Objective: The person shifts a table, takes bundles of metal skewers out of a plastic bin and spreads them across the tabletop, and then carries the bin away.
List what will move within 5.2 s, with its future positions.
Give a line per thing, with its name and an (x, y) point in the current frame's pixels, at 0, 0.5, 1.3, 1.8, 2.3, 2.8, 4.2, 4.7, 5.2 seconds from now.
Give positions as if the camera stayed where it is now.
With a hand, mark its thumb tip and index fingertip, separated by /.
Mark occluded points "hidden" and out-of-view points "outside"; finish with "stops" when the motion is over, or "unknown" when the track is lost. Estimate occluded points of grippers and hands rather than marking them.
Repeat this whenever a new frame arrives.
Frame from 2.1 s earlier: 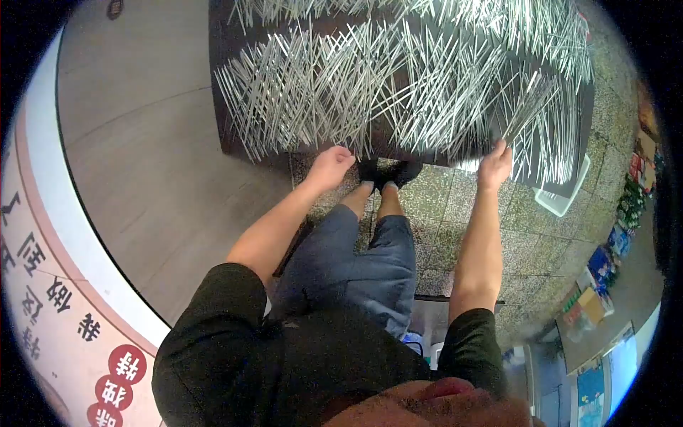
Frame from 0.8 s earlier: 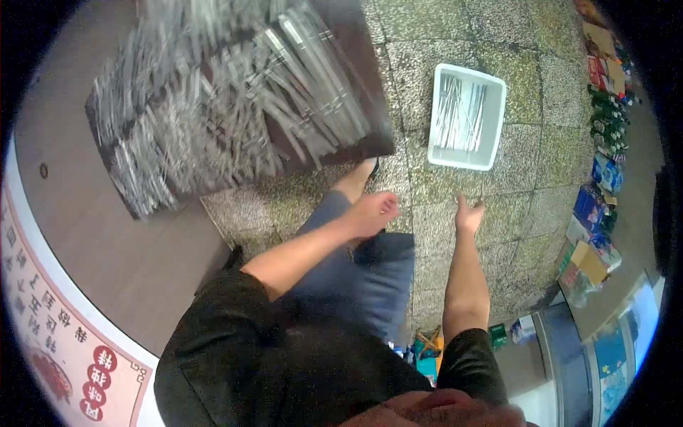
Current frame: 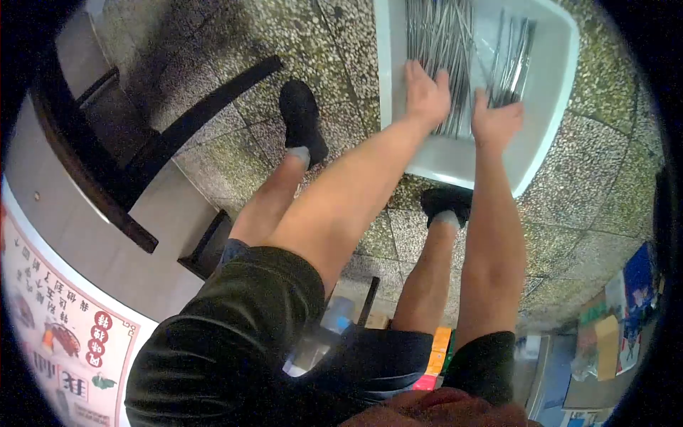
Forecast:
large bundle of metal skewers: (448, 59) (462, 48) (467, 80) (527, 184) (540, 282) (536, 264) (536, 419) hidden hidden
left hand: (442, 74)/(414, 66) (453, 59)/(443, 75) (487, 93)/(471, 103) (470, 86)/(471, 97) (547, 273)/(543, 274) (542, 249)/(535, 251) (582, 385)/(586, 369) unknown
right hand: (479, 90)/(516, 99) (441, 76)/(465, 80) (457, 100)/(454, 97) (511, 207)/(510, 195) (532, 286)/(528, 283) (533, 275)/(529, 264) (541, 422)/(550, 398) unknown

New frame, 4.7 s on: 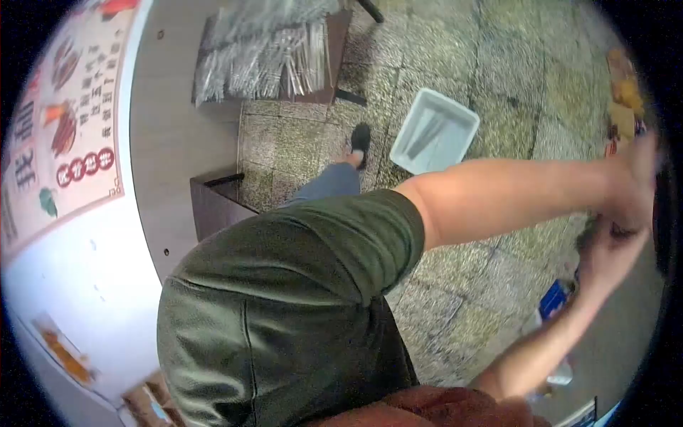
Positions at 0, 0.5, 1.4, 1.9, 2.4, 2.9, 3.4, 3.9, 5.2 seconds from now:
large bundle of metal skewers: (630, 219) (466, 269) (243, 87) (231, 101) (220, 71) (217, 77) (224, 76) (220, 79) (189, 64)
handful of metal skewers: hidden hidden hidden (243, 95) (278, 59) (298, 60) (300, 57) (297, 46) (197, 51)
left hand: (644, 203)/(635, 166) (475, 279)/(475, 278) (236, 98)/(248, 93) (229, 110)/(234, 109) (220, 79)/(223, 78) (218, 82)/(221, 82) (226, 83)/(228, 83) (222, 82)/(225, 82) (189, 61)/(193, 59)
right hand: (601, 205)/(622, 197) (441, 286)/(462, 280) (236, 115)/(243, 114) (229, 121)/(234, 121) (267, 73)/(268, 80) (286, 72)/(291, 79) (289, 69)/(293, 77) (284, 65)/(290, 70) (194, 64)/(197, 64)

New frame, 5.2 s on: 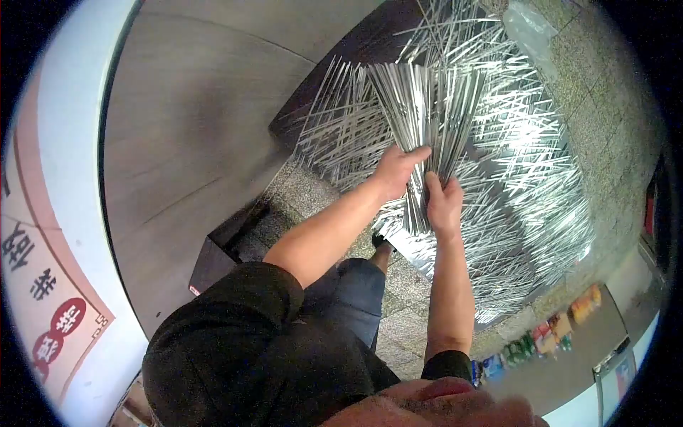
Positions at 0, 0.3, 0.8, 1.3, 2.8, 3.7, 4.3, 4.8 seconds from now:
large bundle of metal skewers: (408, 133) (389, 103) (353, 103) (369, 112) (529, 223) (525, 213) (512, 225) (510, 229)
handful of metal skewers: (452, 130) (434, 93) (469, 36) (511, 67) hidden hidden hidden hidden
handful of metal skewers: hidden hidden hidden hidden hidden (572, 228) (578, 244) (576, 256)
left hand: (427, 150)/(434, 143) (411, 115)/(415, 110) (373, 120)/(373, 119) (385, 128)/(387, 133) (532, 240)/(533, 239) (532, 225)/(530, 223) (519, 234)/(517, 233) (517, 238)/(514, 237)
right hand: (431, 175)/(430, 172) (418, 133)/(419, 134) (458, 57)/(463, 67) (502, 93)/(506, 104) (517, 252)/(511, 250) (551, 241)/(547, 242) (565, 260)/(562, 260) (567, 267)/(564, 268)

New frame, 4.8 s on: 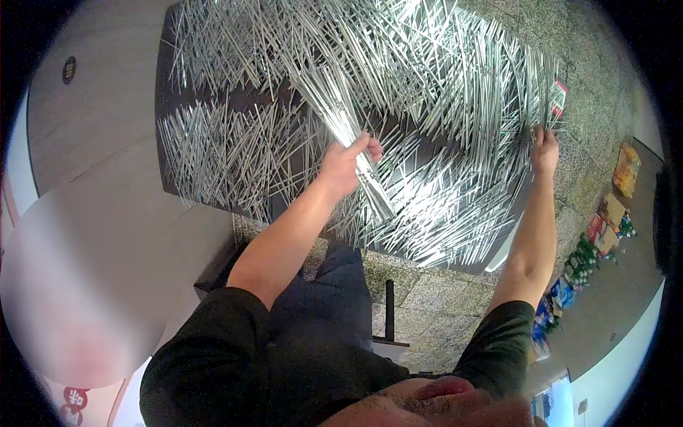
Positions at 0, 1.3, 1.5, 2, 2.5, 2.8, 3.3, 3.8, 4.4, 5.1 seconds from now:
large bundle of metal skewers: (345, 133) (266, 173) (210, 195) (183, 168) (183, 158) (205, 144) (286, 149) (369, 198) hidden hidden
left hand: (365, 136)/(369, 137) (273, 190)/(286, 184) (217, 200)/(229, 198) (182, 216)/(188, 215) (188, 213)/(193, 213) (190, 211)/(195, 210) (196, 214)/(199, 214) (228, 240)/(229, 237) (369, 286)/(367, 277) (472, 259)/(466, 256)
right hand: (539, 125)/(539, 131) (280, 219)/(282, 217) (213, 233)/(218, 232) (188, 196)/(198, 194) (190, 184)/(200, 181) (215, 179)/(225, 177) (287, 195)/(298, 195) (364, 219)/(375, 220) (450, 265)/(462, 258) (482, 249)/(488, 250)

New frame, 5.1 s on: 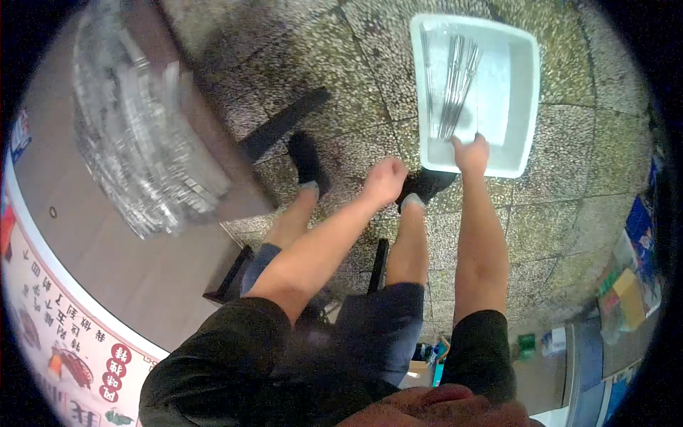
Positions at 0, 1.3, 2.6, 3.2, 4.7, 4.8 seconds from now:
thin bunch of metal skewers: (457, 88) (430, 88) hidden hidden hidden hidden
left hand: (406, 167)/(398, 166) (421, 134)/(419, 127) (645, 209)/(614, 191) unknown
right hand: (455, 138)/(479, 135) (427, 99)/(426, 105) unknown

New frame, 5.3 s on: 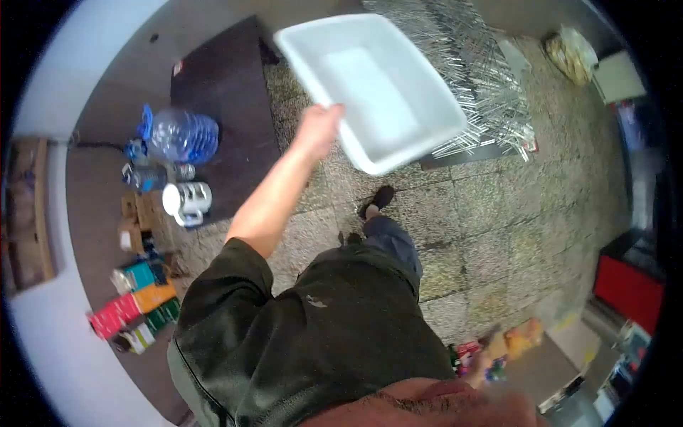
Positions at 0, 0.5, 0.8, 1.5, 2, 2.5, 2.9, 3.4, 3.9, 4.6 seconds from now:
white plastic bin: (371, 91) (284, 19) (296, 6) outside outside outside (450, 25) (382, 301) (485, 342) (262, 378)
thin bunch of metal skewers: hidden hidden (460, 201) (462, 101) (467, 122) hidden hidden hidden hidden hidden
left hand: (341, 107)/(342, 109) (253, 30)/(256, 33) (269, 11)/(271, 14) outside outside outside (426, 11)/(424, 21) (408, 68)/(397, 67) (440, 112)/(430, 104) (493, 337)/(491, 326)
right hand: (527, 333)/(522, 331) (457, 280)/(457, 284) (440, 209)/(437, 213) (452, 105)/(449, 111) (456, 127)/(456, 132) (465, 91)/(474, 98) (414, 27)/(434, 46) (407, 324)/(392, 339) (495, 341)/(492, 357) (244, 398)/(231, 381)

